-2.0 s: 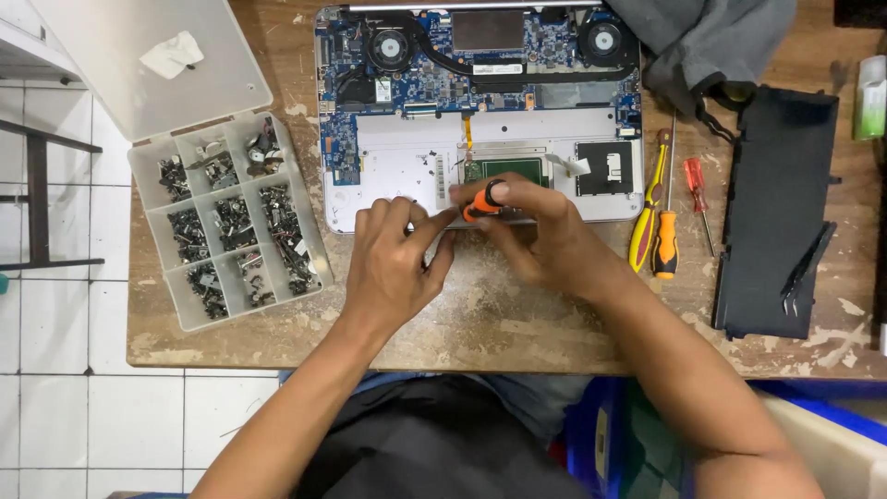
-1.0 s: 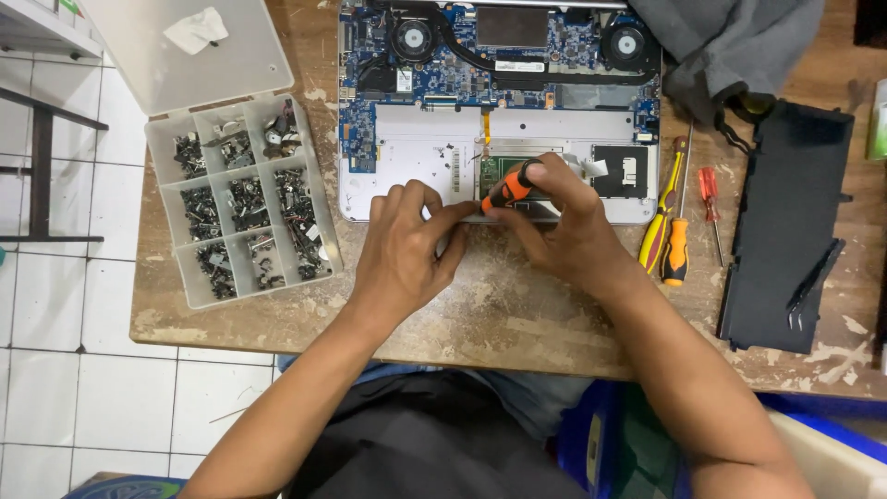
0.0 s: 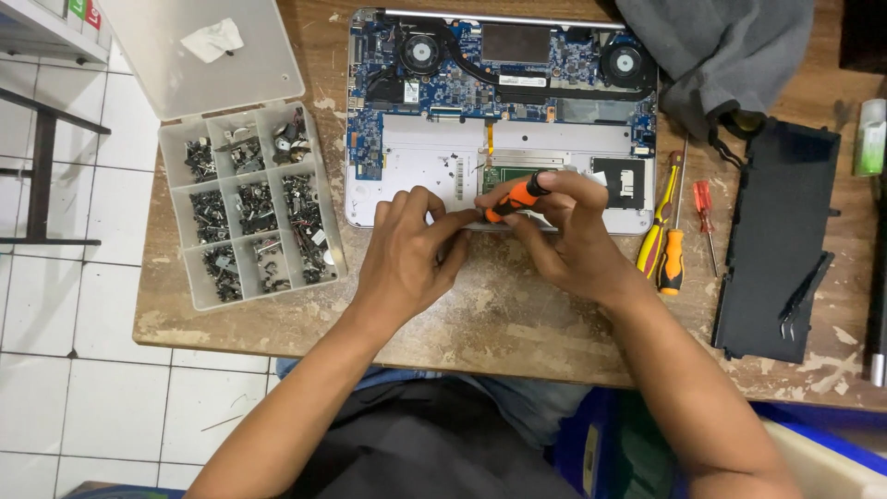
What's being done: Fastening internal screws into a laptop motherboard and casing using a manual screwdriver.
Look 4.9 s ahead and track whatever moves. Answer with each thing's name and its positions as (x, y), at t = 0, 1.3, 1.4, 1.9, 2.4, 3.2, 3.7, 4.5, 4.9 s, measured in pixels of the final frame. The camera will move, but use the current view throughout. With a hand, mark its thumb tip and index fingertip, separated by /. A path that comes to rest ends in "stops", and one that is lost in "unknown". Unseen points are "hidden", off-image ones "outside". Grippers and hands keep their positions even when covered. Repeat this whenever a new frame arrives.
orange and black precision screwdriver: (517, 197) (510, 200) (514, 198) (521, 196) (547, 177) (525, 176) (559, 168) (564, 171) (566, 173)
left hand: (466, 235)/(473, 221) (470, 238)/(473, 232) (472, 237)/(474, 230) (474, 234)/(474, 223) (481, 230)/(472, 224) (385, 226)/(380, 200) (480, 215)/(480, 202) (480, 209)/(480, 202) (475, 206)/(479, 203)
right hand: (504, 218)/(539, 173) (493, 226)/(522, 180) (497, 220)/(527, 178) (508, 213)/(545, 164) (521, 200)/(610, 135) (508, 183)/(586, 153) (554, 177)/(623, 135) (557, 178)/(631, 139) (553, 185)/(638, 147)

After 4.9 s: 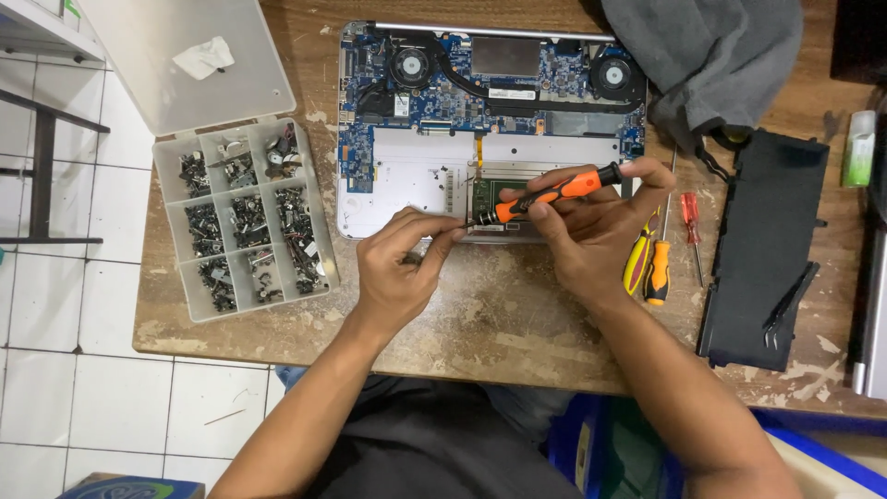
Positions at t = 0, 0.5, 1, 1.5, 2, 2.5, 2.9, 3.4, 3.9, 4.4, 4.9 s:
orange and black precision screwdriver: (549, 194) (549, 190) (545, 188) (544, 189) (538, 197) (539, 196) (541, 198) (538, 207) (524, 218) (513, 221) (503, 227)
left hand: (461, 225)/(465, 222) (468, 229)/(470, 224) (471, 233)/(462, 223) (461, 234)/(464, 230) (462, 236)/(464, 233) (462, 239)/(449, 210) (464, 238)/(452, 213) (467, 238)/(460, 217) (467, 248)/(460, 229) (467, 248)/(461, 234) (467, 249)/(458, 242)
right hand: (537, 204)/(618, 171) (547, 195)/(616, 163) (546, 192)/(613, 158) (540, 194)/(611, 159) (529, 204)/(606, 167) (530, 203)/(605, 163) (526, 207)/(605, 169) (520, 222)/(597, 183) (503, 232)/(565, 199) (494, 236)/(541, 209) (479, 241)/(524, 216)

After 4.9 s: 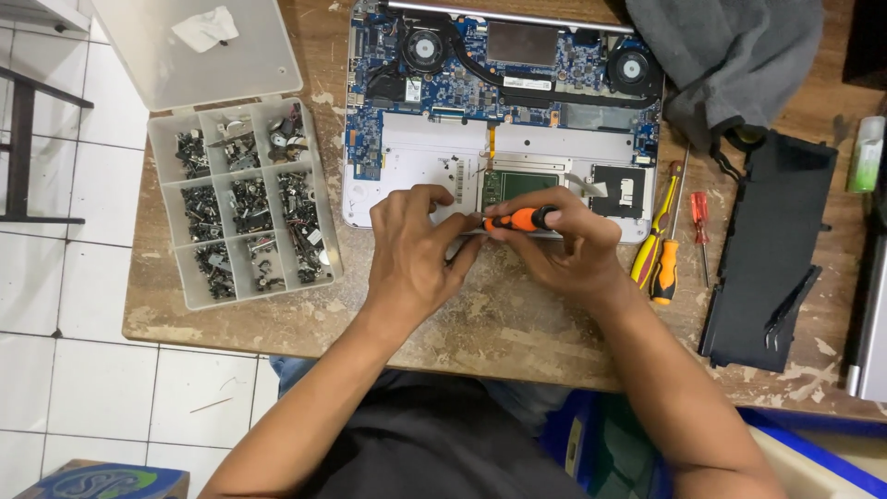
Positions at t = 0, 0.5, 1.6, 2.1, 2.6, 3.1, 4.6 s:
orange and black precision screwdriver: (520, 219) (508, 219) (506, 216) (509, 225) (507, 222) (553, 198) (496, 231)
left hand: (476, 240)/(467, 233) (475, 242)/(467, 234) (477, 244)/(467, 232) (473, 242)/(470, 231) (470, 242)/(469, 226) (469, 240)/(472, 227) (524, 232)/(525, 211)
right hand: (492, 233)/(544, 208) (487, 233)/(525, 216) (478, 232)/(516, 212) (484, 240)/(524, 224) (480, 235)/(523, 223) (514, 214)/(595, 185) (501, 237)/(503, 226)

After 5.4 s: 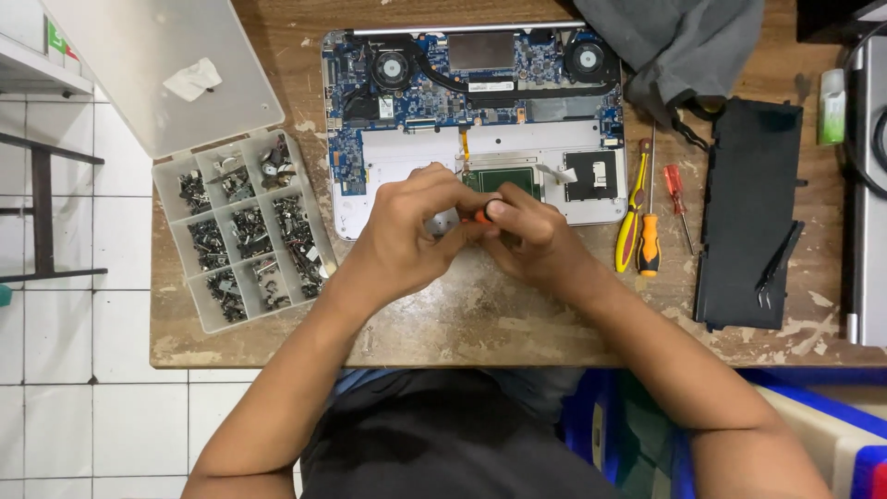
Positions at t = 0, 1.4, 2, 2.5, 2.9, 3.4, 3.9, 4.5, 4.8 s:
orange and black precision screwdriver: (485, 215) (519, 191) (524, 183) (527, 181) (508, 175) (490, 172) (465, 175) (478, 168) (476, 171)
opened silver laptop with blue motherboard: (475, 128) (475, 128) (475, 128) (469, 138) (464, 152) stops
left hand: (490, 224)/(490, 209) (459, 211)/(467, 199) (452, 238)/(458, 223) (468, 249)/(464, 227) (474, 263)/(473, 252) (466, 248)/(460, 226) (464, 248)/(459, 224) (468, 249)/(461, 232) (474, 251)/(463, 228)
right hand: (486, 223)/(492, 208) (499, 209)/(552, 166) (501, 202)/(552, 157) (505, 202)/(567, 157) (493, 190)/(548, 138) (473, 187)/(505, 140) (457, 189)/(457, 151) (459, 196)/(476, 133) (465, 186)/(468, 127)

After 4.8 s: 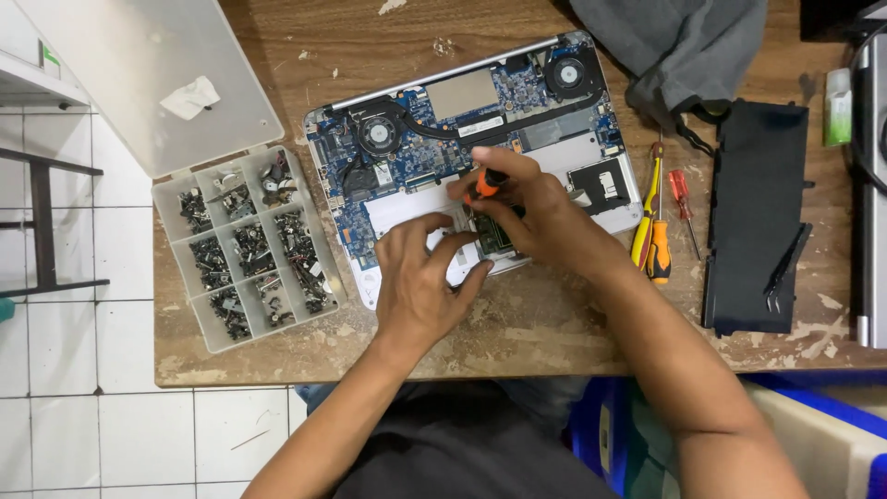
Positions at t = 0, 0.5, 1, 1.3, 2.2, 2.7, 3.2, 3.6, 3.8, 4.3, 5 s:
orange and black precision screwdriver: (484, 186) (492, 182) (485, 182) (479, 175) (474, 174) (475, 171) (475, 175) (477, 163) (475, 169) (524, 164) (501, 183)
left hand: (482, 264)/(470, 241) (430, 261)/(428, 207) (403, 262)/(414, 203) (408, 252)/(425, 196) (449, 239)/(456, 218) (452, 241)/(460, 214) (461, 245)/(463, 208) (463, 247)/(464, 208) (465, 246)/(462, 208) (477, 250)/(464, 201) (450, 264)/(438, 209)
right hand: (472, 200)/(476, 143) (475, 201)/(489, 144) (471, 204)/(484, 152) (480, 191)/(482, 143) (465, 193)/(468, 140) (459, 194)/(456, 143) (466, 191)/(466, 138) (460, 187)/(466, 122) (457, 191)/(469, 138) (490, 180)/(553, 121) (469, 198)/(535, 142)

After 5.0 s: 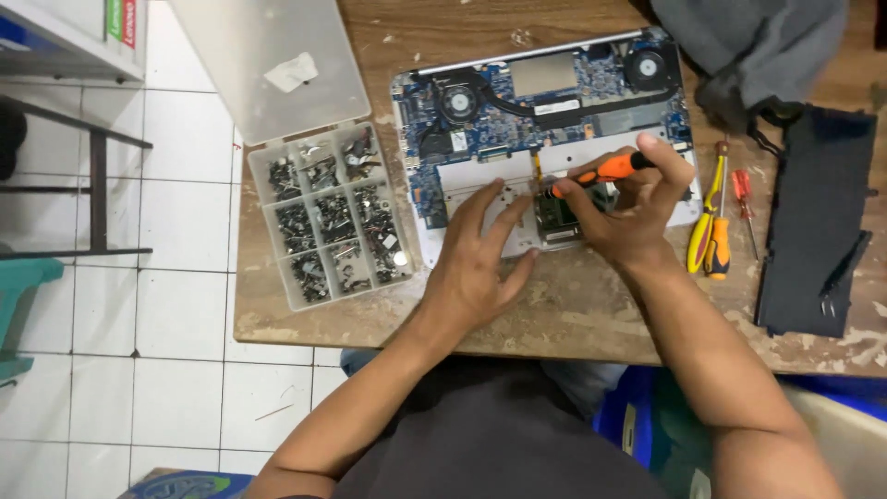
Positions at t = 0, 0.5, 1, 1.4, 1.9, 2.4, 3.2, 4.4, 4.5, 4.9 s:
orange and black precision screwdriver: (599, 173) (446, 204) (396, 197) (410, 193) (423, 212) (419, 242) (422, 246) (431, 227) stops
left hand: (536, 251)/(531, 197) (326, 267)/(326, 233) (316, 263)/(320, 230) (326, 255)/(326, 224) (338, 252)/(328, 225) (342, 251)/(329, 225) (346, 257)/(355, 258) (366, 274)/(374, 265) (359, 275)/(376, 257) (368, 263)/(378, 195)
right hand: (560, 187)/(644, 134) (423, 224)/(468, 158) (379, 214)/(399, 154) (392, 211)/(420, 148) (404, 234)/(432, 167) (400, 259)/(412, 203) (408, 259)/(422, 208) (412, 234)/(442, 201) (412, 234)/(442, 201) (418, 226)/(449, 201)

